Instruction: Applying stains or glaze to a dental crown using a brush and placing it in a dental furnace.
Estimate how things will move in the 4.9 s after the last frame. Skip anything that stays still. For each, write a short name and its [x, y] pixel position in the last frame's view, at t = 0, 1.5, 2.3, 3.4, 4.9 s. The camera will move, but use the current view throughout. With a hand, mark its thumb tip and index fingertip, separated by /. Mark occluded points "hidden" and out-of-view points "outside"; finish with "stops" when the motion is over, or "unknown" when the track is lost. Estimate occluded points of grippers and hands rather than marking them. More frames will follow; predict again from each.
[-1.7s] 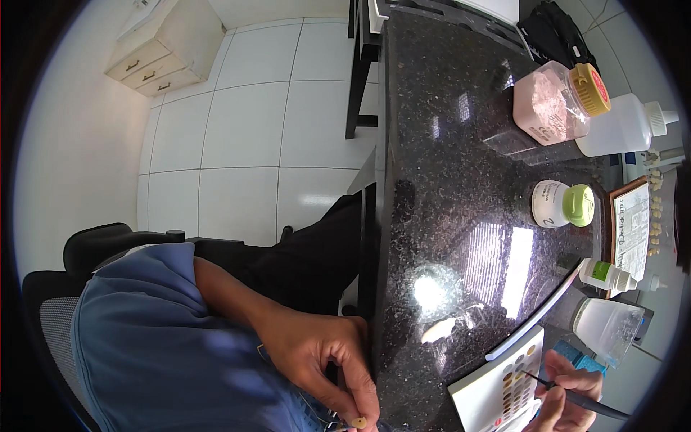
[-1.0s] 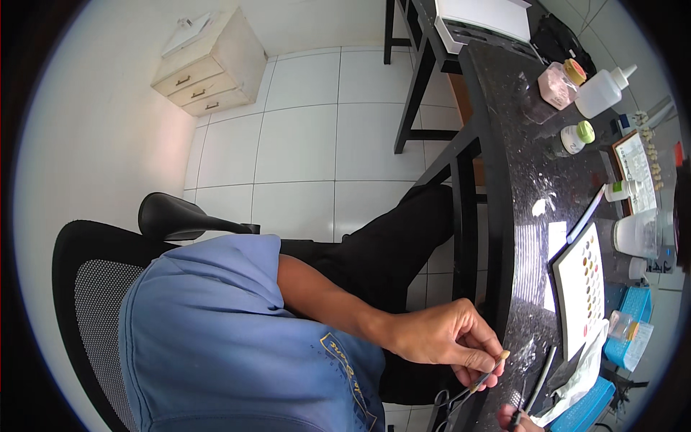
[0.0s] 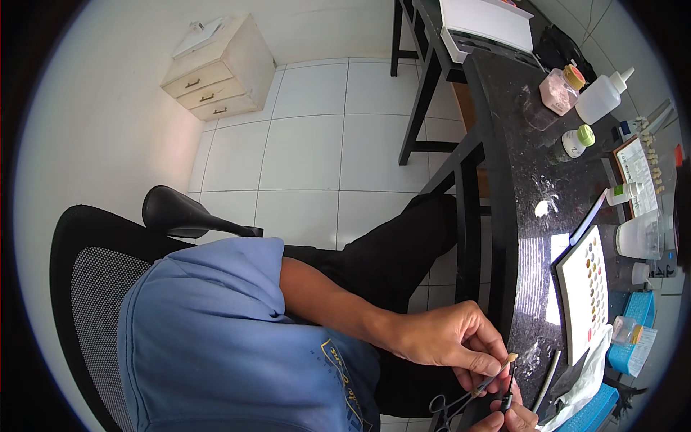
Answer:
steel locking forceps: [466, 397] [467, 396] [465, 397] [466, 396] outside
ivory dental crown: [513, 356] [512, 358] [512, 358] [511, 358] [489, 396]
left hand: [499, 370]/[505, 378] [501, 370]/[502, 379] [499, 371]/[504, 379] [497, 372]/[503, 378] [476, 410]/[483, 414]

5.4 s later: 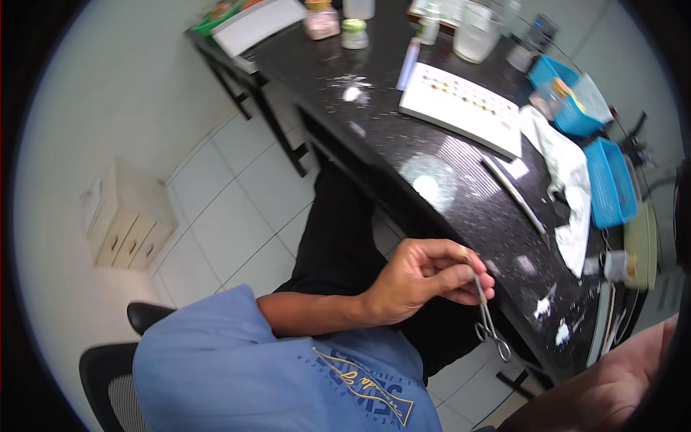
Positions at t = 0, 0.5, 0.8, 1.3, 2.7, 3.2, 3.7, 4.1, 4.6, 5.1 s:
steel locking forceps: [486, 315] [474, 308] [471, 308] [467, 307] stops
ivory dental crown: [470, 255] [454, 253] [459, 258] [465, 259] [462, 264] [461, 265] [460, 265] [459, 266] [436, 253] [438, 249]
dark fine-tipped brush: hidden hidden [546, 321] [511, 298] [506, 298] [509, 299] [508, 298] [521, 297] [588, 314] [591, 318]
left hand: [466, 268]/[479, 268] [461, 267]/[475, 271] [460, 273]/[474, 275] [460, 276]/[478, 273] [453, 280]/[474, 270] [454, 281]/[474, 270] unknown

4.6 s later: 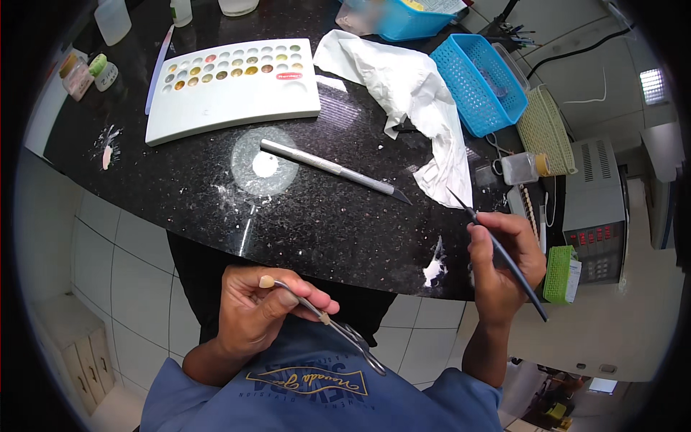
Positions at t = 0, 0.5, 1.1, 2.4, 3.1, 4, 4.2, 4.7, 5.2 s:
steel locking forceps: [329, 322] [329, 322] [337, 322] [323, 318] [323, 318] [330, 326] [341, 310] [286, 238] [173, 162]
ivory dental crown: [267, 282] [265, 279] [288, 277] [294, 282] [292, 283] [244, 284] [229, 289] [211, 319] [177, 276]
dark fine-tipped brush: [500, 251] [506, 256] [427, 336] [374, 336] [370, 333] [451, 363] [455, 343] [543, 169] outside
left hand: [286, 290]/[306, 290] [284, 290]/[306, 287] [302, 290]/[319, 285] [299, 298]/[316, 281] [298, 294]/[314, 285] [271, 298]/[290, 292] [262, 298]/[278, 284] [212, 266]/[252, 237] [163, 224]/[184, 219]
right hand: [474, 227]/[482, 218] [481, 231]/[487, 232] [387, 354]/[403, 308] [329, 323]/[333, 299] [310, 335]/[329, 302] [414, 402]/[419, 325] [393, 319]/[412, 306] [419, 171]/[417, 143] [203, 144]/[281, 25]

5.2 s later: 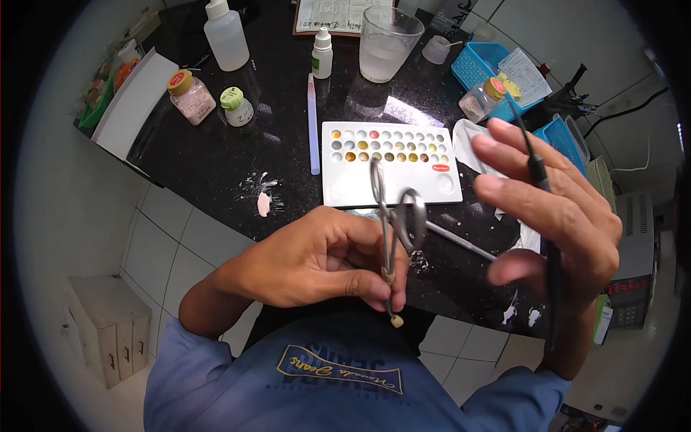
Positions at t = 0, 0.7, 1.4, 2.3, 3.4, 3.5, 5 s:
steel locking forceps: [389, 243] [269, 256] [268, 259] [269, 260] [247, 275] [246, 278] [251, 299]
ivory dental crown: [396, 321] [356, 269] [356, 270] [356, 271] [330, 249] [330, 249] [341, 268]
dark fine-tipped brush: [547, 216] [447, 327] [426, 322] [428, 322] [464, 105] [459, 102] [428, 86]
left hand: [389, 288]/[396, 283] [310, 266]/[305, 254] [309, 271]/[301, 258] [308, 273]/[302, 258] [283, 270]/[271, 259] [286, 271]/[272, 261] [294, 296]/[288, 280]
right hand: [496, 281]/[502, 199] [413, 321]/[422, 294] [392, 313]/[407, 296] [382, 314]/[404, 295] [439, 109]/[440, 110] [429, 103]/[430, 105] [391, 126]/[393, 124]

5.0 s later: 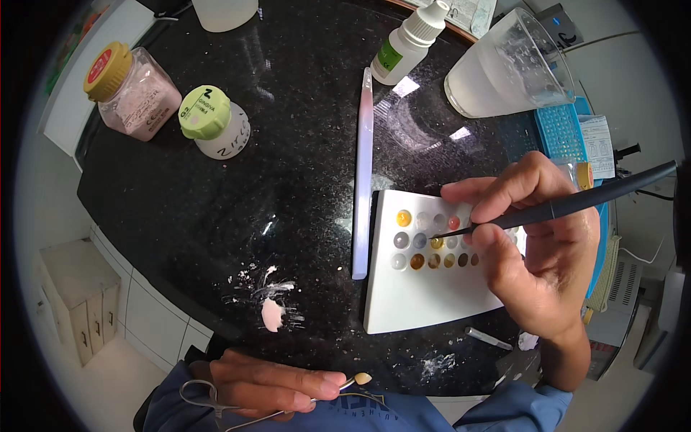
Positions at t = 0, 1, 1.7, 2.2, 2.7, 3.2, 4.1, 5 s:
steel locking forceps: [259, 415] [254, 416] [270, 409] [269, 391] [271, 393] [273, 395] [272, 395] [259, 406]
dark fine-tipped brush: [561, 205] [547, 228] [495, 418] [434, 424] [430, 422] [433, 422] [432, 426] [578, 234]
left hand: [306, 402]/[302, 398] [290, 400]/[307, 393] [296, 402]/[315, 400] [306, 390]/[305, 379] [297, 393]/[311, 383] [311, 394]/[309, 379] [276, 396]/[307, 389] [302, 394]/[284, 390]
right hand: [485, 237]/[485, 227] [468, 257]/[470, 238] outside/[505, 406] [407, 416]/[431, 409] [406, 417]/[425, 408] [411, 415]/[430, 408] [408, 417]/[425, 408] [547, 237]/[537, 220]

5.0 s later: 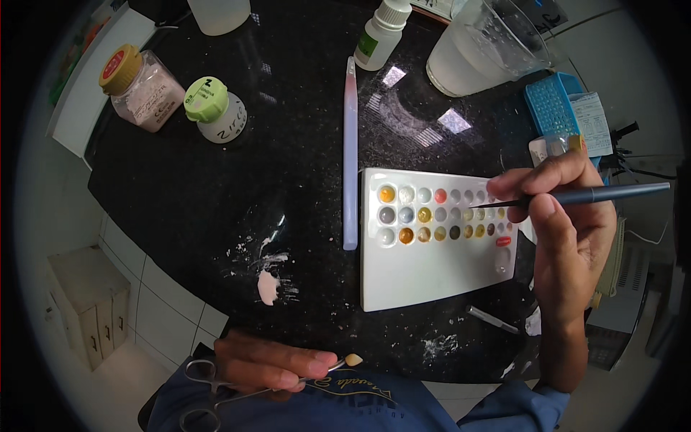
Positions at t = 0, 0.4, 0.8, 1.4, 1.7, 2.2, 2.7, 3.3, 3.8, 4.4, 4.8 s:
steel locking forceps: [259, 391] [229, 391] [220, 393] [222, 396] [220, 388] [220, 379] [277, 398] [286, 384] stops
ivory dental crown: [353, 360] [351, 368] [350, 374] [351, 377] [350, 370] [349, 360] [377, 374] [382, 369] stops
dark fine-tipped brush: [572, 197] [522, 153] [519, 160] [519, 163] [520, 164] [519, 163] [594, 305] [481, 377] [473, 378] stops
left hand: [304, 380]/[284, 373] [266, 389]/[288, 382] [281, 379]/[277, 385] [284, 381]/[276, 386] [300, 381]/[289, 383] [315, 379]/[303, 371] [311, 396]/[306, 386] [304, 393]/[317, 379] [306, 386]/[321, 382] [321, 385]/[321, 380] [309, 387]/[316, 381]
right hand: [539, 201]/[530, 188] [457, 184]/[457, 178] [448, 191]/[452, 182] [449, 196]/[452, 187] [449, 195]/[450, 186] [451, 191]/[456, 184] [582, 310]/[571, 277] [446, 379]/[458, 359] [437, 383]/[452, 360] stops

